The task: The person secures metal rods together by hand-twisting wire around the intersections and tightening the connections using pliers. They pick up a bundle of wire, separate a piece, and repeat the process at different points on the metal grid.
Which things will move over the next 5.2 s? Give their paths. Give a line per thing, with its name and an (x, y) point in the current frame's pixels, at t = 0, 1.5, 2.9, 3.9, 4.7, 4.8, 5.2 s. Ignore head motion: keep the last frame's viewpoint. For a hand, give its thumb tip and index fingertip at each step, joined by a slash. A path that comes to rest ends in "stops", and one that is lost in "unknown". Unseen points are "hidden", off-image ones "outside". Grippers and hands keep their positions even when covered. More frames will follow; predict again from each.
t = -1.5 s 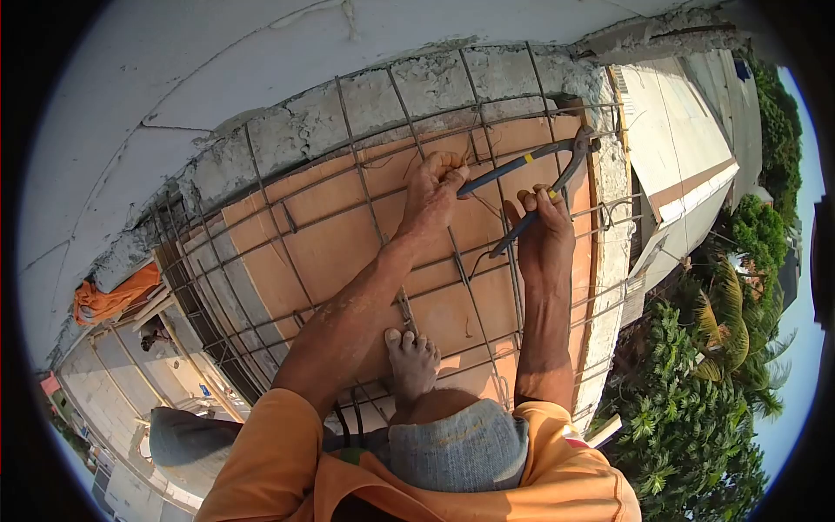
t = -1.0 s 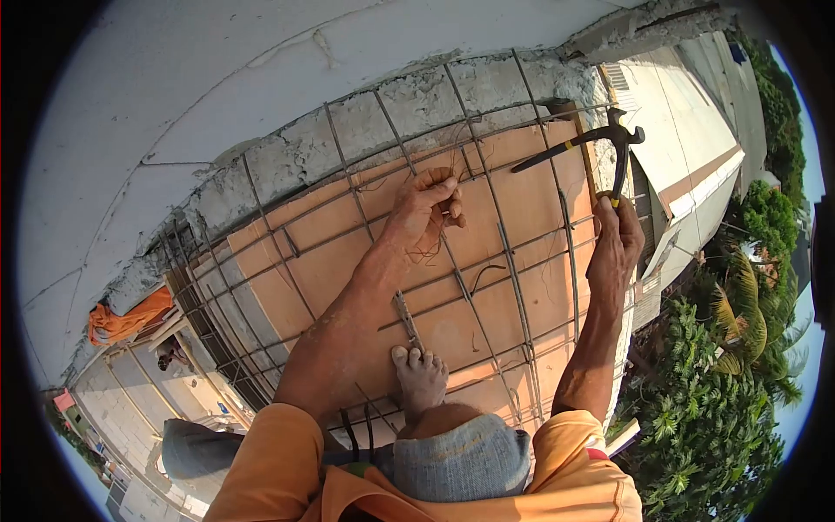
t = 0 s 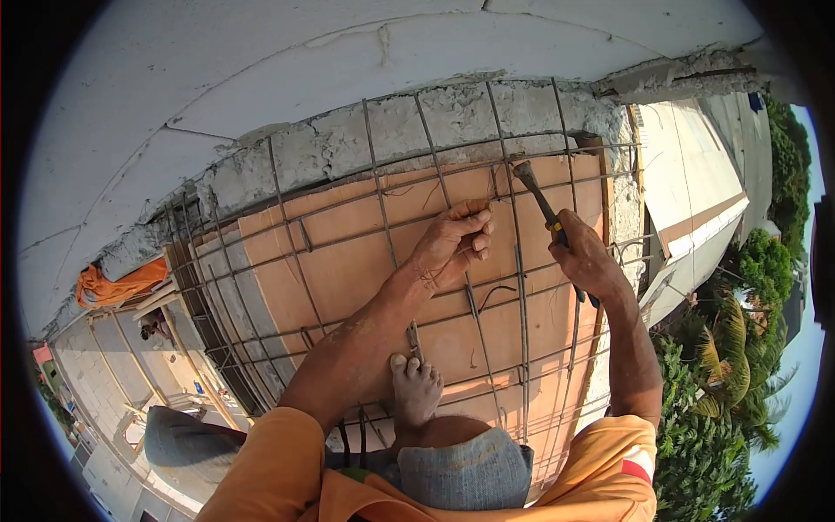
pliers with blue and yellow handles: (551, 218) (562, 202) (572, 228) (556, 254) (541, 256) stops
thin tie wire: (467, 238) (562, 240) (587, 317) (360, 308) (353, 305) (351, 305) (358, 298)
left hand: (482, 208)/(486, 209) (499, 165)/(553, 199) (547, 169)/(566, 182) (317, 242)/(342, 277) (293, 251)/(302, 289) (295, 252)/(308, 290) (334, 272)/(374, 284)
right hand: (556, 242)/(557, 228) (569, 225)/(579, 244) (581, 276)/(562, 287) (527, 302)/(559, 284) (388, 328)/(381, 307) (387, 330)/(382, 304) (376, 312)/(366, 293)

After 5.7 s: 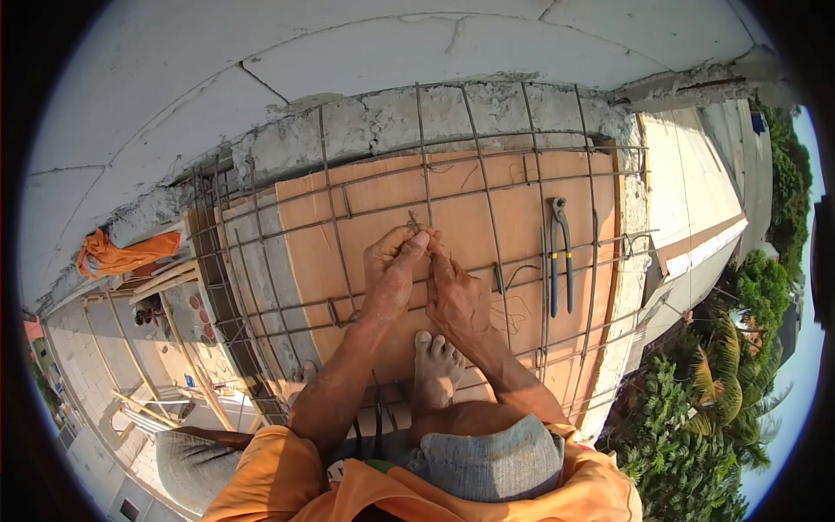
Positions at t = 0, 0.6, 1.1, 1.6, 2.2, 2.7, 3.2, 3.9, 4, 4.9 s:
thin tie wire: (420, 232) (511, 177) (502, 174) (494, 165) (490, 152) (493, 158) stops
left hand: (422, 233)/(433, 231) (460, 143)/(455, 132) (482, 133)/(488, 131) (475, 137)/(478, 128) (475, 142)/(482, 126) (471, 148)/(473, 140) (476, 150)/(473, 145) (472, 140)/(472, 122) (480, 148)/(488, 134) (491, 167)/(498, 156)
right hand: (437, 273)/(437, 250) (524, 198)/(524, 195) (521, 192)/(514, 181) (517, 183)/(504, 174) (510, 164)/(499, 156) (508, 166)/(505, 162) (514, 167)/(514, 168) (513, 158)/(506, 161) (513, 159)/(504, 162) (499, 168)/(505, 166)

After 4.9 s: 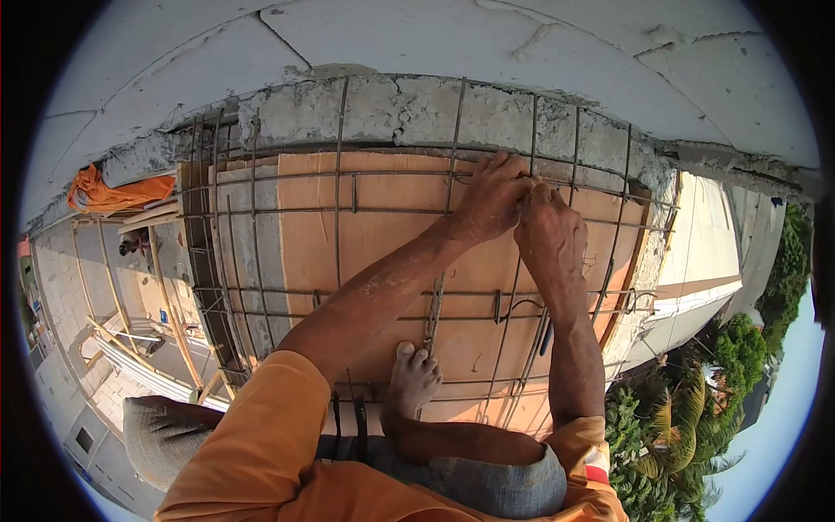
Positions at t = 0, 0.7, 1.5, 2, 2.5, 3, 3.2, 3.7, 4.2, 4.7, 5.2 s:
pliers with blue and yellow handles: (544, 333) (544, 333) (544, 333) (544, 333) (544, 333) (544, 333) (578, 289) (582, 292) (580, 283) (588, 234) (587, 215)
thin tie wire: (534, 185) (541, 190) (565, 215) (559, 207) (562, 209) (563, 211) (564, 212) (564, 214) (559, 210) (539, 184) (537, 178)
left hand: (524, 193)/(535, 184) (528, 181)/(534, 175) (533, 175)/(534, 168) (533, 175)/(532, 166) (527, 175)/(527, 171) (536, 178)/(535, 168) (534, 177)/(535, 169) (537, 178)/(537, 170) (536, 177)/(535, 169) (535, 176)/(535, 169) (519, 170)/(531, 167)
right hand: (534, 200)/(540, 199) (552, 204)/(552, 204) (612, 268)/(596, 256) (538, 222)/(538, 228) (543, 253)/(551, 259) (509, 316)/(512, 313) (555, 310)/(574, 300) (564, 325)/(573, 319) (568, 322)/(576, 315) (612, 266)/(619, 241) (621, 250)/(622, 212)

